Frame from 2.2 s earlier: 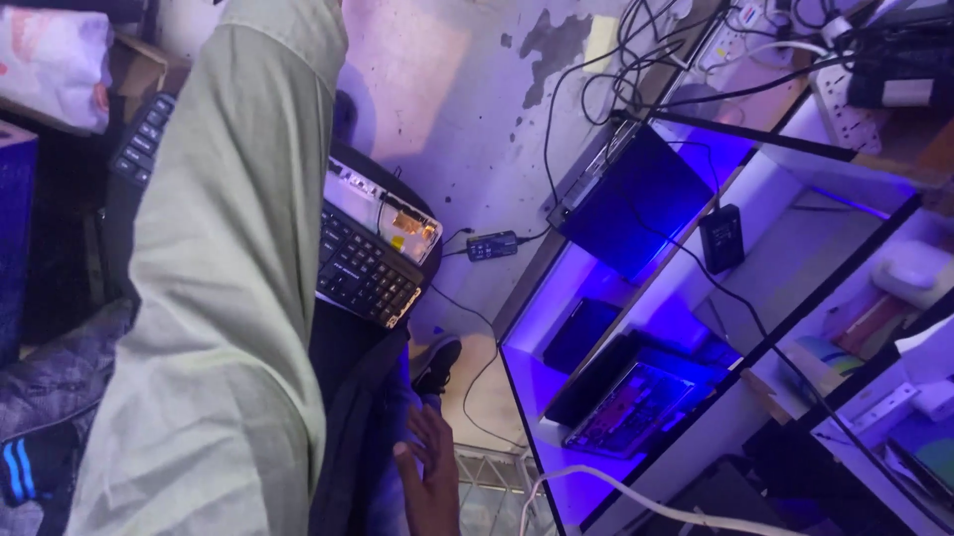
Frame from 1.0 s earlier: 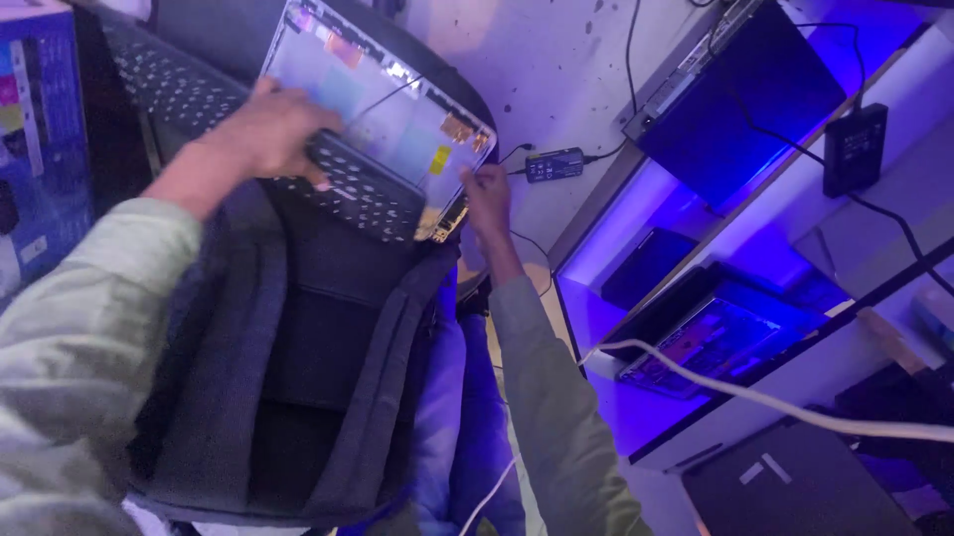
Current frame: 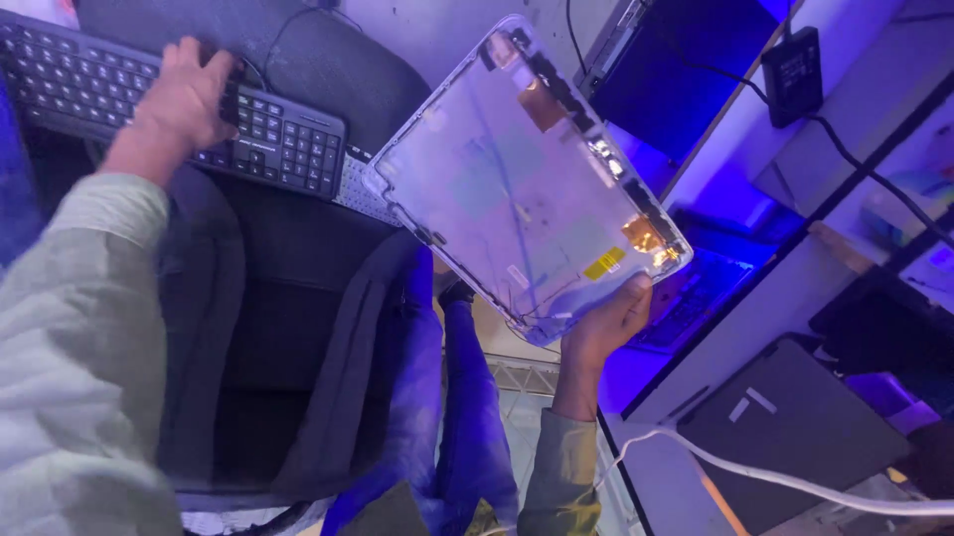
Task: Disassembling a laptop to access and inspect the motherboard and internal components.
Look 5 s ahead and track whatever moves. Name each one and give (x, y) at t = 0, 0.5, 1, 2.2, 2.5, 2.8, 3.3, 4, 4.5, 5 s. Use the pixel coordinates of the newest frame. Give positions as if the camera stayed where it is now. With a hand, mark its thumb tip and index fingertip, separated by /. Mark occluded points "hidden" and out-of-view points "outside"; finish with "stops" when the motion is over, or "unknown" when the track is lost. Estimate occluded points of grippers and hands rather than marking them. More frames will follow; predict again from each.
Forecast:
gray laptop lid cover with wires: (525, 186) (602, 446) outside outside outside outside outside outside outside outside
left hand: (237, 140)/(231, 72) (388, 385)/(413, 299) outside outside outside outside outside outside outside outside
right hand: (645, 284)/(626, 267) (676, 416)/(654, 394) outside outside outside outside outside outside outside outside

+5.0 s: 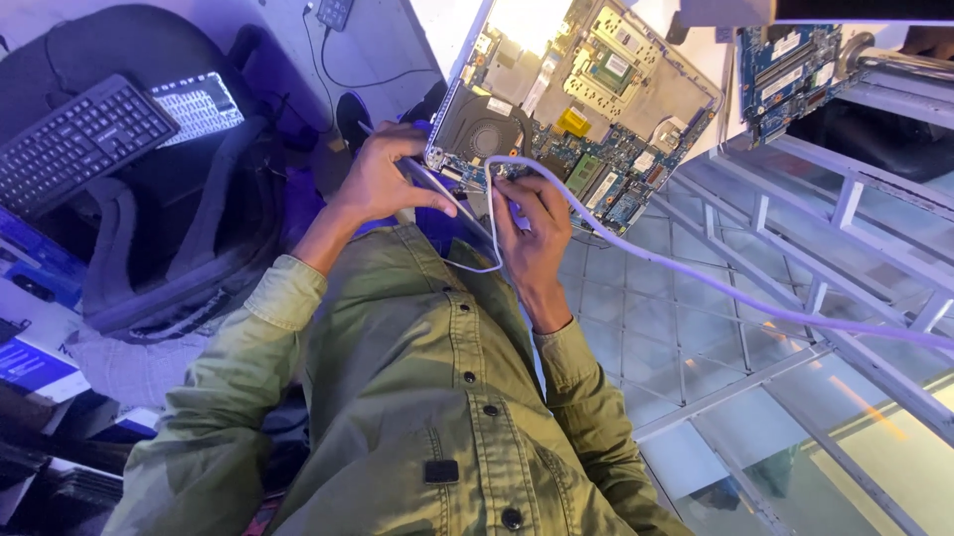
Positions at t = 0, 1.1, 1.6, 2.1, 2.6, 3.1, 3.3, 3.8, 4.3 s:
gray laptop lid cover with wires: (444, 201) (450, 203) (452, 210) (463, 208) (455, 208) stops
left hand: (455, 214)/(435, 172) (458, 214)/(429, 178) (464, 217)/(444, 183) (469, 215)/(447, 173) (462, 220)/(441, 175) (462, 217)/(414, 181) (461, 215)/(405, 178) (458, 221)/(419, 180) (456, 221)/(405, 180)
right hand: (494, 187)/(495, 181) (493, 184)/(501, 183) (495, 183)/(500, 190) (494, 181)/(500, 193) (517, 188)/(524, 192) (505, 198)/(507, 196) (508, 196)/(509, 202) (506, 191)/(508, 191) (503, 186)/(504, 191)

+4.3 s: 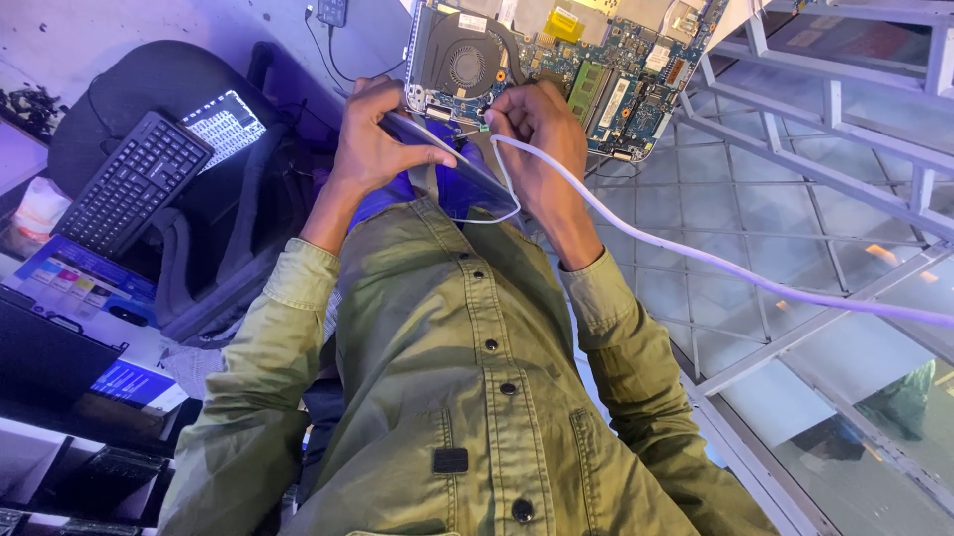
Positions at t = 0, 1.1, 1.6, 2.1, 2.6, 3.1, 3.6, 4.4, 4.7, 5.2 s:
gray laptop lid cover with wires: (450, 158) (447, 156) (446, 155) (447, 156) (449, 157) (449, 154) (441, 158) (439, 175) (442, 186) (427, 155)
left hand: (458, 167)/(397, 134) (455, 171)/(399, 134) (457, 171)/(403, 133) (460, 174)/(408, 134) (462, 173)/(420, 128) (463, 172)/(418, 130) (461, 173)/(403, 87) (460, 200)/(415, 159) (464, 213)/(425, 182) (448, 174)/(406, 138)
right hand: (491, 112)/(495, 118) (492, 116)/(492, 119) (488, 110)/(499, 115) (480, 103)/(491, 111) (481, 106)/(498, 111) (479, 98)/(503, 110) (493, 112)/(498, 110) (470, 171)/(483, 156) (480, 169)/(477, 160) (477, 151)/(474, 138)

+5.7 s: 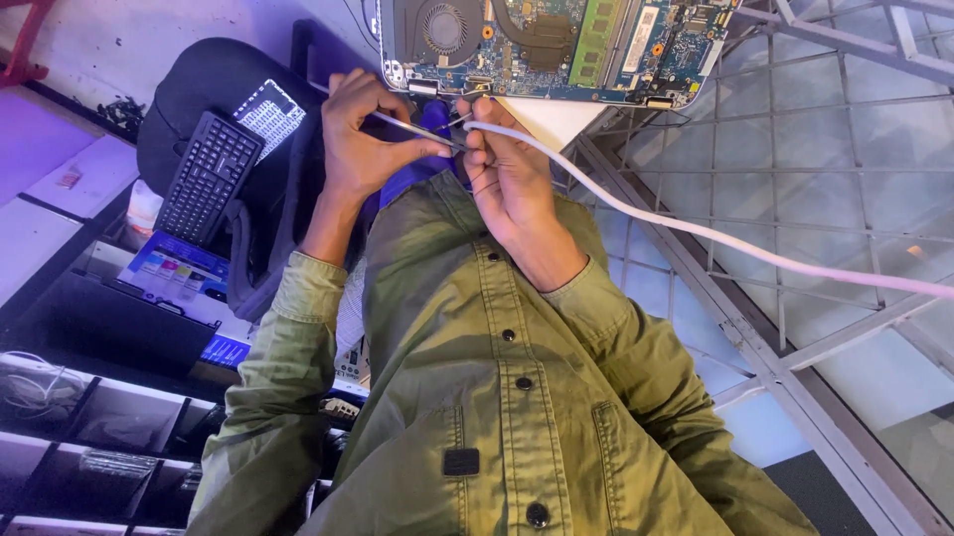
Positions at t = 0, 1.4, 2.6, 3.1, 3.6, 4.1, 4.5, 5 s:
left hand: (452, 155)/(404, 126) (440, 142)/(392, 120) (439, 136)/(365, 96) (437, 137)/(362, 98) (437, 134)/(363, 95) (435, 133)/(363, 96) (434, 141)/(361, 97) (437, 141)/(443, 104)
right hand: (481, 113)/(477, 106) (467, 113)/(467, 101) (475, 108)/(491, 131) (473, 104)/(471, 114) (474, 106)/(470, 108) (475, 103)/(469, 101) (479, 101)/(472, 99) (477, 94)/(471, 118)

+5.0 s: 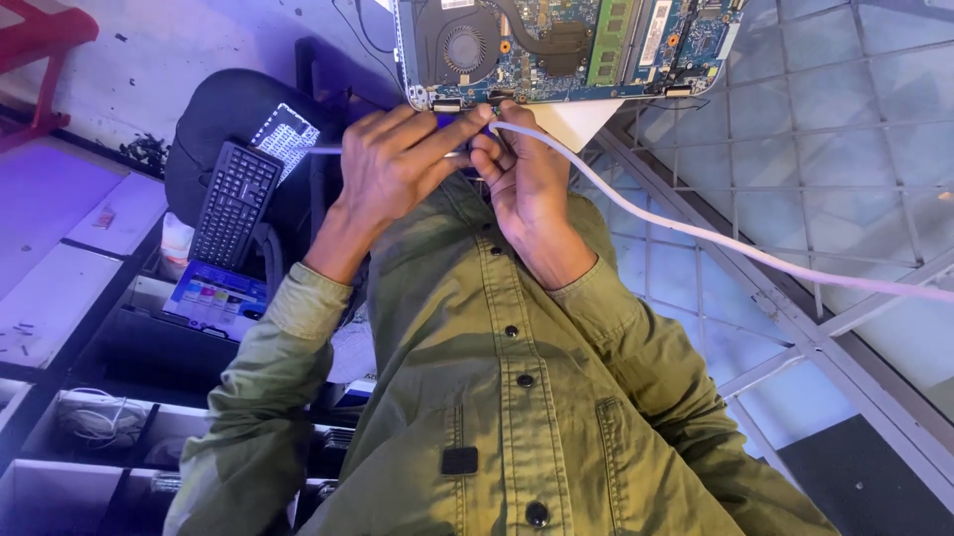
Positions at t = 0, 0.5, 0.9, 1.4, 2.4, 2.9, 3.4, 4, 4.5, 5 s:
gray laptop lid cover with wires: (447, 155) (448, 151) (451, 150) (470, 153) (470, 156) (471, 155) (473, 153) (481, 148) (492, 155) (487, 155)
left hand: (475, 157)/(478, 120) (475, 153)/(488, 95) (479, 155)/(487, 94) (475, 156)/(492, 109) (486, 161)/(492, 120) (483, 160)/(490, 115) (488, 159)/(488, 104) (478, 149)/(497, 104) (489, 151)/(508, 113) (491, 158)/(508, 120)
right hand: (506, 103)/(501, 127) (506, 101)/(497, 109) (528, 136)/(536, 131) (513, 108)/(502, 91) (515, 108)/(500, 93) (516, 108)/(500, 94) (519, 106)/(502, 93) (522, 106)/(508, 97) (531, 118)/(523, 107) (523, 105)/(519, 93)

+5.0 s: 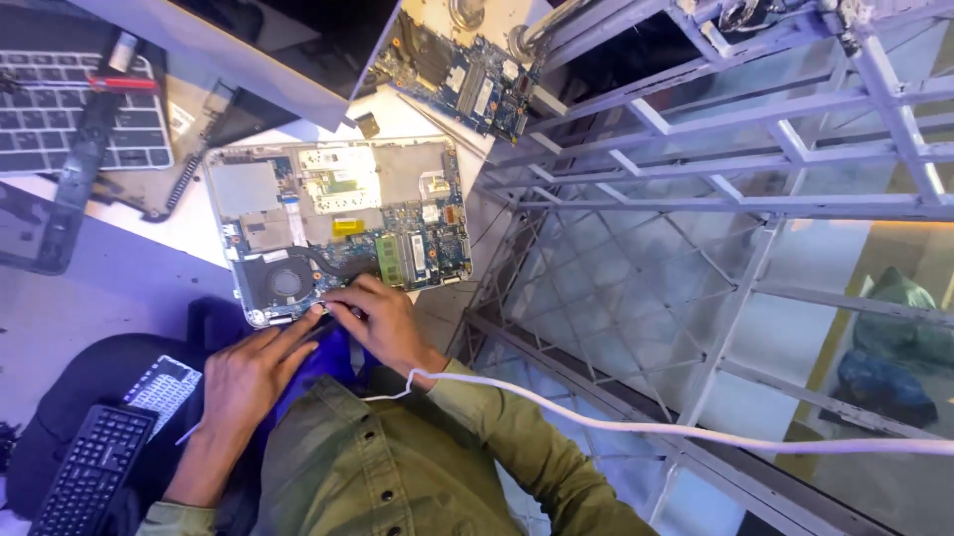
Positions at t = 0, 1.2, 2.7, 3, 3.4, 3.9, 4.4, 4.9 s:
gray laptop lid cover with wires: (310, 345) (329, 356) (352, 410) (374, 413) (384, 428) (392, 425) (393, 424) (377, 431)
left hand: (315, 348)/(321, 318) (322, 359)/(310, 316) (313, 435)/(302, 397) (323, 424)/(324, 394) (320, 415)/(356, 390) (359, 399)/(363, 394) (355, 408)/(347, 402) (337, 411)/(328, 402)
right hand: (330, 306)/(325, 300) (330, 311)/(324, 308) (405, 381)/(398, 373) (415, 381)/(408, 370) (399, 393)/(391, 381) (372, 416)/(365, 405) (358, 413)/(361, 400) (346, 433)/(344, 419)

